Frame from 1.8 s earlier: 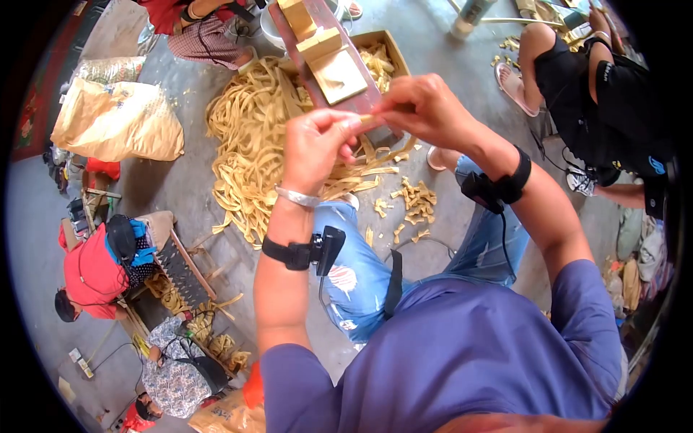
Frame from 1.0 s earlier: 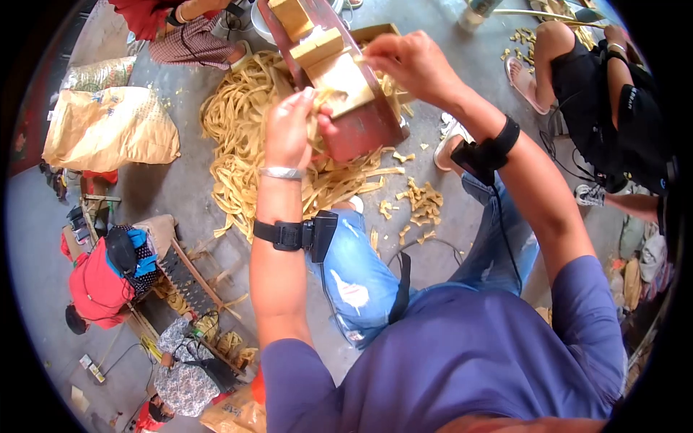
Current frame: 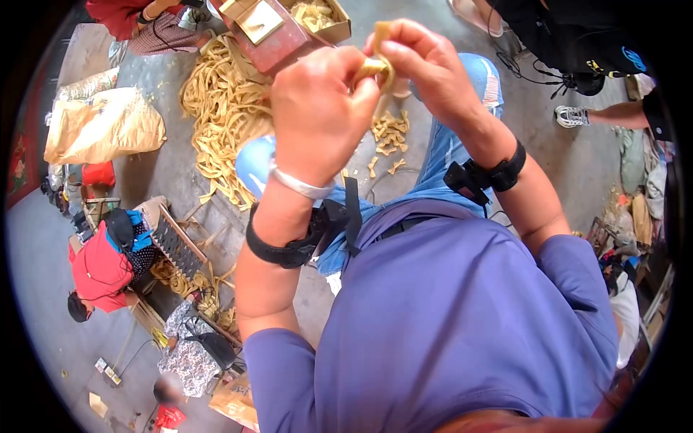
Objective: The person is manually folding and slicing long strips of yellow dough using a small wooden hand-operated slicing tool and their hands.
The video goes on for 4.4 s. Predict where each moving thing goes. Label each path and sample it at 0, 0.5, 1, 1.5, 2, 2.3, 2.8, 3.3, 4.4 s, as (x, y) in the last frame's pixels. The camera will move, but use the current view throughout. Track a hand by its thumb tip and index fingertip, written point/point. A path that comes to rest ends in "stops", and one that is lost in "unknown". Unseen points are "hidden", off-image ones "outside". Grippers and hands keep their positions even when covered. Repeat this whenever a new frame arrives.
long yellow dough strip: (378, 65) (366, 105) (354, 105) (338, 121) (324, 104) (312, 99) (280, 44) (253, 14) (337, 76)
left hand: (371, 74)/(364, 75) (356, 103)/(349, 93) (352, 113)/(345, 112) (315, 114)/(306, 107) (303, 107)/(315, 99) (280, 99)/(287, 114) (267, 51)/(271, 47) (247, 18)/(250, 22) (334, 45)/(338, 45)
right hand: (383, 44)/(372, 47) (379, 112)/(369, 106) (370, 115)/(354, 106) (368, 117)/(370, 112) (353, 91)/(354, 88) (340, 95)/(341, 88) (282, 43)/(290, 45) (260, 8)/(261, 6) (360, 83)/(355, 82)

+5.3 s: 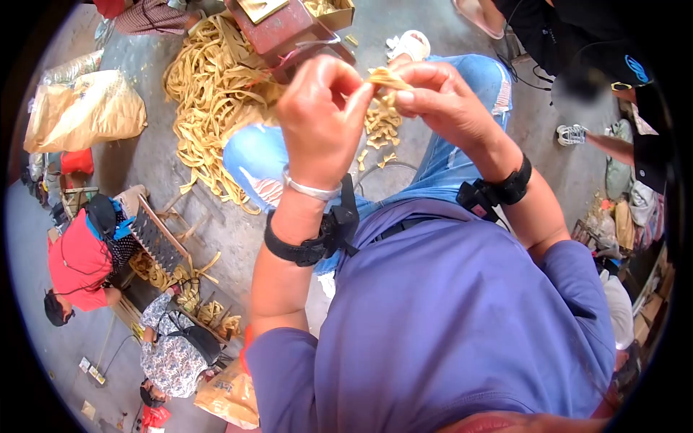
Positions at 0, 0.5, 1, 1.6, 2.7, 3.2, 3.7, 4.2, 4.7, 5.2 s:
long yellow dough strip: (384, 80) (379, 105) (347, 89) (313, 56) outside outside (352, 105) (375, 154) (398, 122) (425, 100)
left hand: (365, 89)/(359, 82) (367, 105)/(361, 104) (351, 101)/(338, 75) (303, 53)/(315, 48) outside (288, 23)/(310, 28) (324, 76)/(351, 74) (369, 112)/(366, 109) (402, 127)/(403, 108) (402, 97)/(404, 94)
right hand: (400, 94)/(386, 99) (393, 113)/(376, 95) (372, 85)/(366, 80) (331, 62)/(329, 55) outside outside (368, 142)/(363, 121) (395, 171)/(387, 158) (393, 102)/(396, 105) (438, 107)/(420, 101)

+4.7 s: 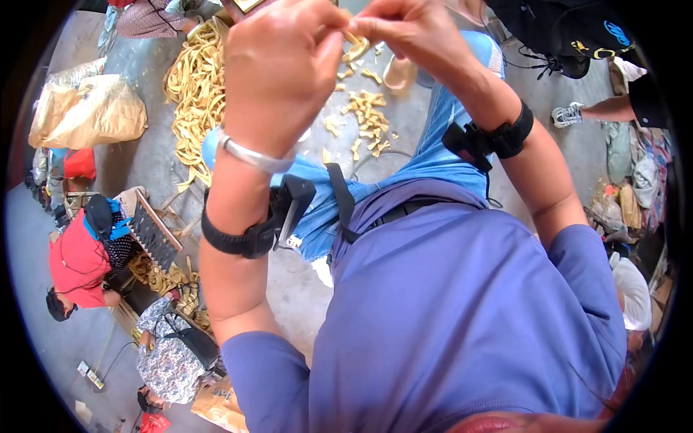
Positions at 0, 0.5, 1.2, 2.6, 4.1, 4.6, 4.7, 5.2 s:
long yellow dough strip: (354, 41) (377, 21) (326, 35) outside (320, 14) outside outside (364, 38)
left hand: (349, 28)/(348, 14) (357, 23)/(354, 13) (282, 38)/(278, 40) outside (309, 12)/(327, 31) (368, 9)/(368, 7) (368, 7)/(364, 8) (362, 32)/(359, 30)
right hand: (352, 32)/(358, 39) (391, 25)/(375, 25) (367, 37)/(360, 35) outside (321, 4)/outside outside outside (373, 43)/(374, 41)

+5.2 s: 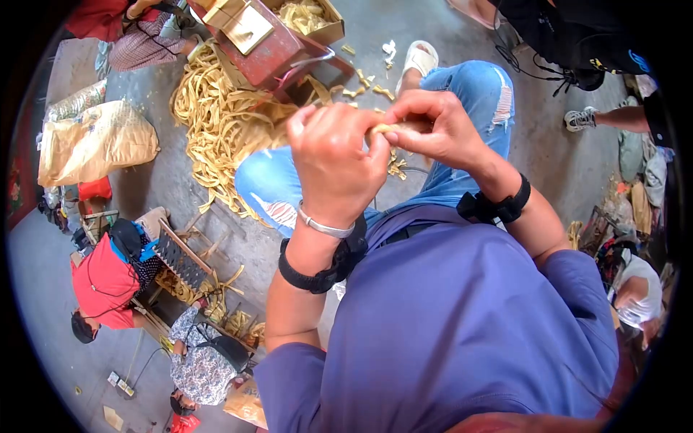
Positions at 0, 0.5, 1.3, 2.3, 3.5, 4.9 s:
long yellow dough strip: (381, 130) (386, 126) (345, 113) (295, 92) (246, 18) (376, 90)
left hand: (379, 127)/(377, 126) (380, 134)/(379, 115) (335, 148)/(323, 96) (255, 82)/(289, 106) (232, 31)/(235, 33) (371, 102)/(368, 101)
right hand: (391, 133)/(390, 124) (398, 125)/(393, 109) (381, 108)/(374, 103) (317, 100)/(310, 80) (252, 12)/(257, 9) (381, 79)/(380, 81)

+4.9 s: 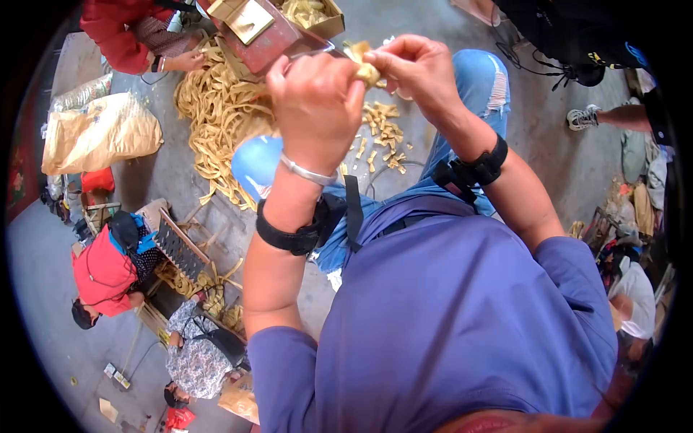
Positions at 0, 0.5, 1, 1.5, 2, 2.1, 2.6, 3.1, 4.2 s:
long yellow dough strip: (365, 67) (380, 98) (361, 111) (339, 115) (303, 96) (303, 100) (285, 59) (242, 27) (329, 58)
left hand: (359, 77)/(356, 76) (359, 93)/(349, 92) (366, 122)/(350, 124) (303, 123)/(299, 130) (277, 81)/(296, 86) (270, 84)/(291, 97) (276, 61)/(283, 58) (238, 30)/(242, 36) (331, 69)/(343, 74)
right hand: (370, 57)/(370, 61) (386, 113)/(378, 106) (381, 122)/(369, 111) (384, 112)/(378, 106) (334, 108)/(329, 110) (337, 113)/(332, 116) (293, 59)/(295, 54) (250, 21)/(251, 19) (329, 53)/(321, 54)

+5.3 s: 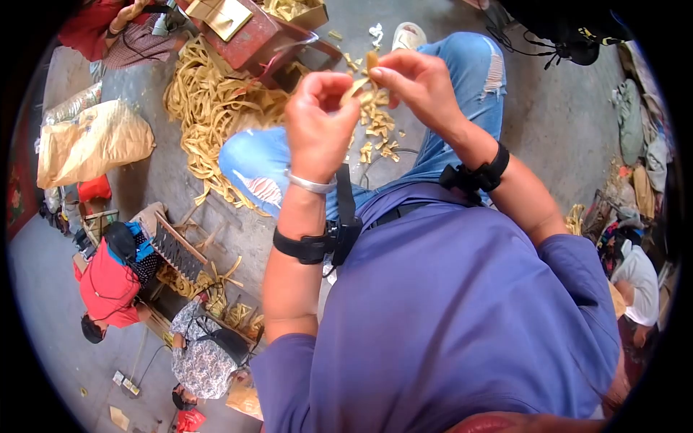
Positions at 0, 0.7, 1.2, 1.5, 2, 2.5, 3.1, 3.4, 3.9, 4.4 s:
long yellow dough strip: (362, 80) (375, 104) (365, 109) (342, 98) (321, 109) (308, 94) (258, 44) (231, 27) (215, 9) (271, 3)
left hand: (360, 96)/(355, 86) (362, 105)/(356, 98) (369, 121)/(351, 123) (311, 104)/(299, 113) (284, 83)/(330, 94) (266, 94)/(294, 95) (248, 50)/(260, 41) (219, 32)/(224, 32) (210, 16)/(213, 18) (281, 46)/(302, 56)
right hand: (375, 74)/(374, 69) (385, 106)/(376, 107) (372, 114)/(360, 100) (382, 94)/(373, 87) (351, 115)/(350, 114) (337, 90)/(335, 90) (265, 41)/(269, 38) (236, 19)/(242, 17) outside outside

